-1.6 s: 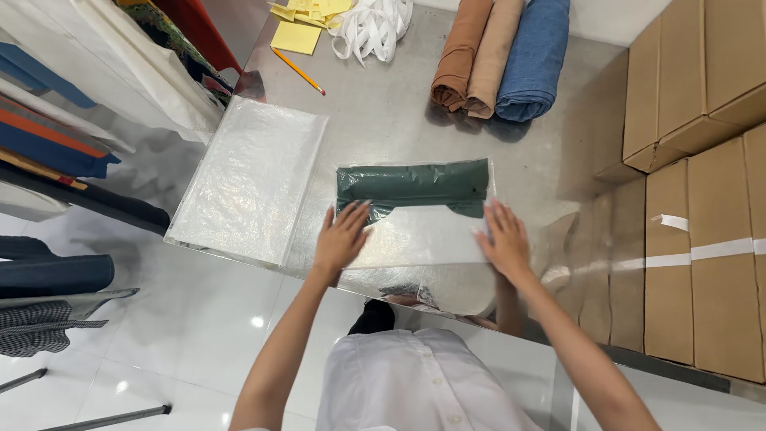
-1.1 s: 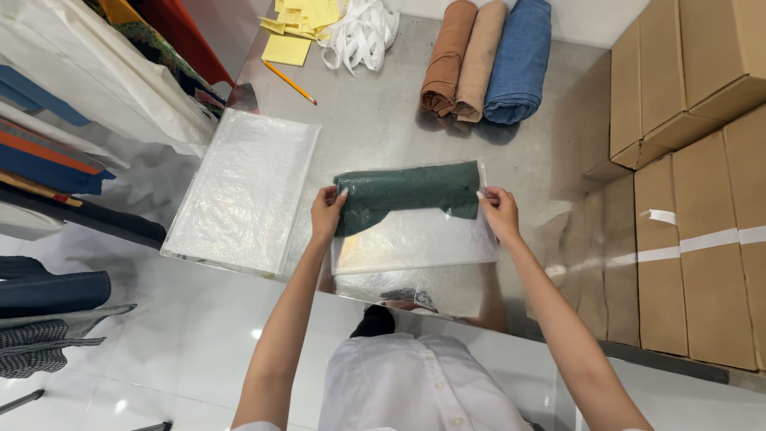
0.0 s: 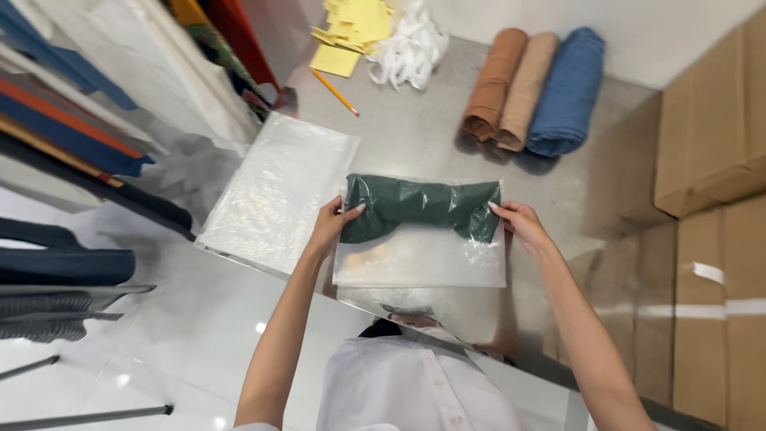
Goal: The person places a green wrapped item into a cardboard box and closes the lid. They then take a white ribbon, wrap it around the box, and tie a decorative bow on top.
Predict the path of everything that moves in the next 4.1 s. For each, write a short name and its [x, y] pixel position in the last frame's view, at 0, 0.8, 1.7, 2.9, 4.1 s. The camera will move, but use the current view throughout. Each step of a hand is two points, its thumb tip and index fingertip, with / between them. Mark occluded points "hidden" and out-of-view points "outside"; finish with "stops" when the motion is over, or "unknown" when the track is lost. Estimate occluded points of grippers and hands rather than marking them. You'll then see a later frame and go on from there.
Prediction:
green garment in clear plastic bag: [421, 225] [341, 180] stops
cardboard box with hinged lid: [754, 102] [754, 102] [754, 102] [700, 23] [533, 244]
left hand: [368, 208]/[364, 204] [351, 129]/[351, 128] [588, 105]/[583, 112] [527, 121]/[510, 119] [439, 244]/[429, 243]
right hand: [487, 204]/[492, 208] [508, 162]/[508, 155] outside/[746, 182] [597, 98]/[587, 109] [599, 320]/[568, 331]

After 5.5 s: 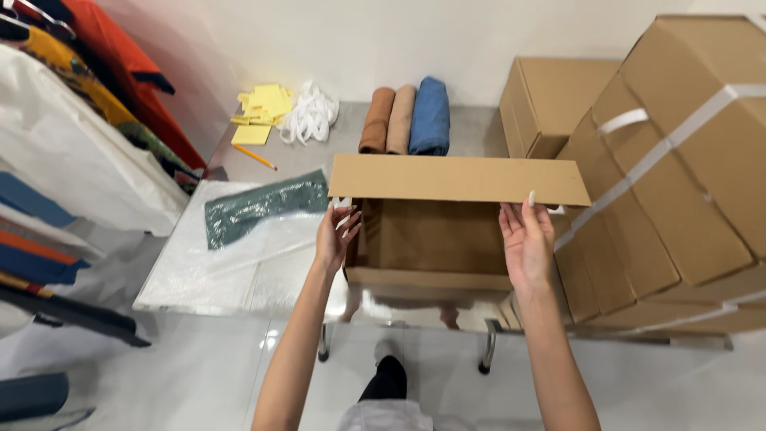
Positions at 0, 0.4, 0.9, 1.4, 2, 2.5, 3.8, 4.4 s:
green garment in clear plastic bag: [273, 221] [273, 221] [273, 221] [273, 221] [273, 221] [284, 225] [433, 220] [422, 220]
cardboard box with hinged lid: [445, 221] [443, 187] [431, 183] stops
left hand: [332, 205]/[347, 210] [335, 134]/[350, 146] [353, 110]/[365, 112] [314, 204]/[327, 204] [222, 256]/[236, 254] [215, 226]/[207, 240] [371, 188]/[370, 186] [421, 210]/[400, 181]
right hand: [529, 197]/[527, 199] [567, 139]/[564, 144] [536, 145]/[541, 140] [479, 165]/[479, 160] [351, 197]/[350, 188] [324, 186]/[352, 190] [482, 196]/[483, 196] [426, 208]/[434, 182]

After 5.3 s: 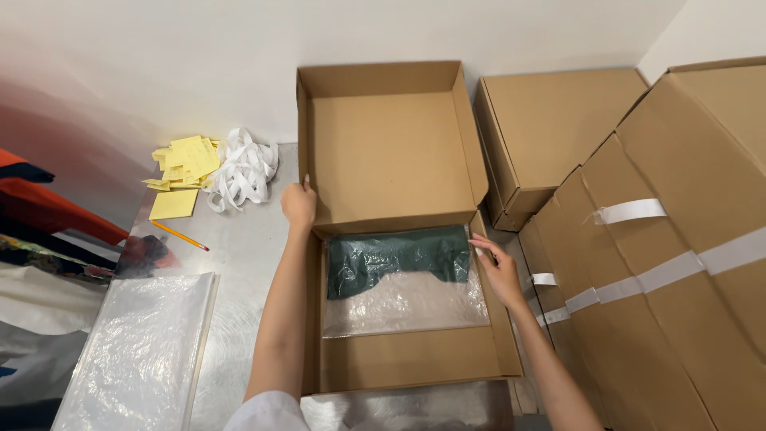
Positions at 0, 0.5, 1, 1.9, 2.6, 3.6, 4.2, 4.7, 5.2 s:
cardboard box with hinged lid: [405, 263] [391, 287] [386, 298] [365, 424] [379, 371] [401, 310] stops
left hand: [304, 180]/[307, 199] [288, 250]/[291, 246] [285, 259]/[287, 255] outside outside outside/[234, 428] [141, 377]/[135, 369] [117, 323]/[117, 314] [155, 257]/[159, 253]
right hand: [478, 251]/[470, 241] [483, 263]/[500, 254] [492, 238]/[489, 254] outside outside [398, 409]/[409, 390] [209, 337]/[209, 325] [190, 262]/[186, 246] [211, 254]/[194, 243]

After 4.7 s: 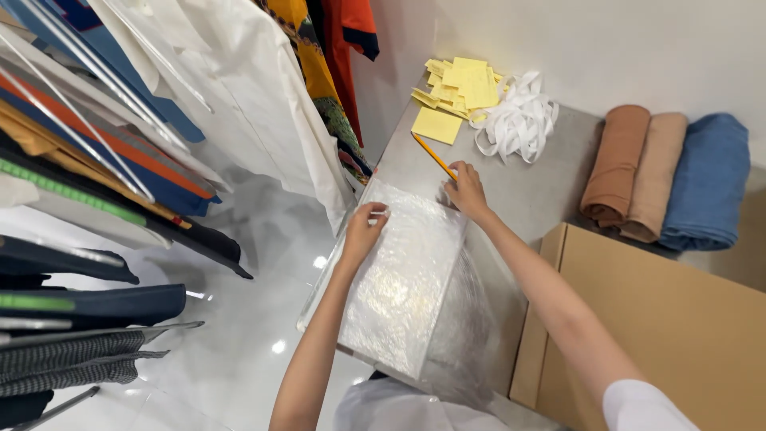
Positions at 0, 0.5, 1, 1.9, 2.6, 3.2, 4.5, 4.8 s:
yellow pencil: [436, 158] [457, 150] [528, 137] [447, 152] [451, 176] stops
long white ribbon: hidden hidden hidden [502, 123] [531, 138] [650, 253] outside outside
left hand: [388, 217]/[387, 207] [425, 168]/[424, 164] [481, 108]/[474, 105] [479, 143]/[477, 142] [459, 140]/[459, 138] [432, 152]/[428, 152] [397, 354]/[407, 351] [428, 366]/[439, 359]
right hand: [447, 186]/[450, 169] [463, 186]/[454, 168] [518, 168]/[511, 162] [475, 186]/[454, 178] [614, 101]/[600, 100] outside outside outside

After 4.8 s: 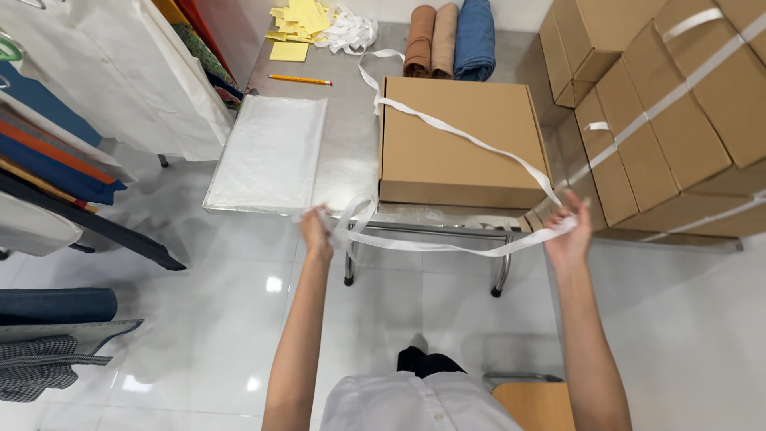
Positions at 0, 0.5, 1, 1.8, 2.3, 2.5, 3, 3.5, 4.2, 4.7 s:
long white ribbon: [449, 248] [418, 273] [457, 288] [526, 285] [511, 284] [512, 280] [493, 299] [482, 265] [488, 238] [515, 262]
left hand: [316, 208]/[326, 204] [411, 228]/[423, 234] [319, 248]/[318, 254] [523, 276]/[519, 296] [484, 274]/[479, 273] [475, 271]/[471, 273] [494, 293]/[496, 295] [441, 261]/[443, 264] [389, 233]/[390, 240] [497, 248]/[498, 234]
right hand: [586, 196]/[569, 192] [422, 323]/[421, 346] [619, 268]/[623, 274] [534, 306]/[530, 284] [544, 314]/[538, 304] [555, 297]/[549, 308] [521, 324]/[497, 272] [526, 260]/[522, 269] [598, 232]/[606, 242] [519, 246]/[527, 257]

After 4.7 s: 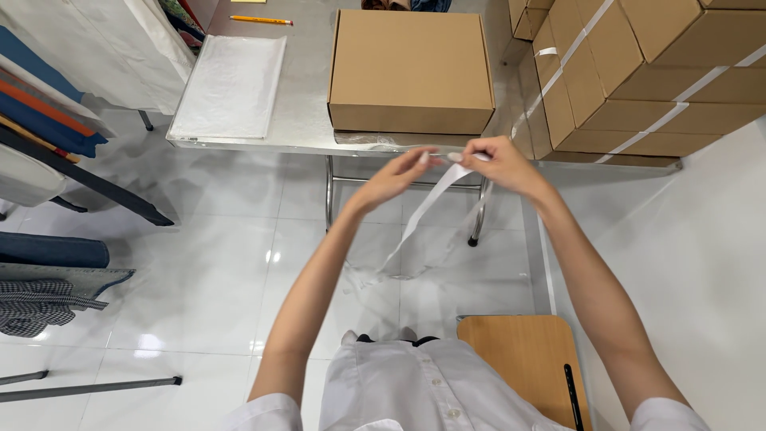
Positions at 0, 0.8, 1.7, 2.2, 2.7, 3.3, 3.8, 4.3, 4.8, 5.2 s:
cardboard box with hinged lid: [410, 69] [410, 69] [410, 69] [410, 69] [410, 69] [410, 69] [411, 88] [409, 67] [412, 45] outside
long white ribbon: [452, 175] [450, 121] [425, 68] [410, 63] [411, 69] [410, 81] [411, 98] [408, 78] [408, 42] [332, 72]
left hand: [430, 156]/[439, 151] [365, 112]/[354, 130] [340, 70]/[324, 83] [340, 60]/[326, 69] [333, 62]/[333, 68] [335, 70]/[331, 77] [333, 105]/[333, 109] [328, 91]/[328, 93] [323, 75]/[327, 74] [322, 34]/[325, 34]
right hand: [456, 158]/[464, 169] [539, 117]/[548, 124] [514, 57]/[527, 65] [479, 57]/[490, 64] [493, 69]/[495, 77] [487, 94]/[488, 100] [487, 110]/[490, 109] [484, 86]/[477, 85] [483, 55]/[477, 55] [490, 39]/[487, 40]

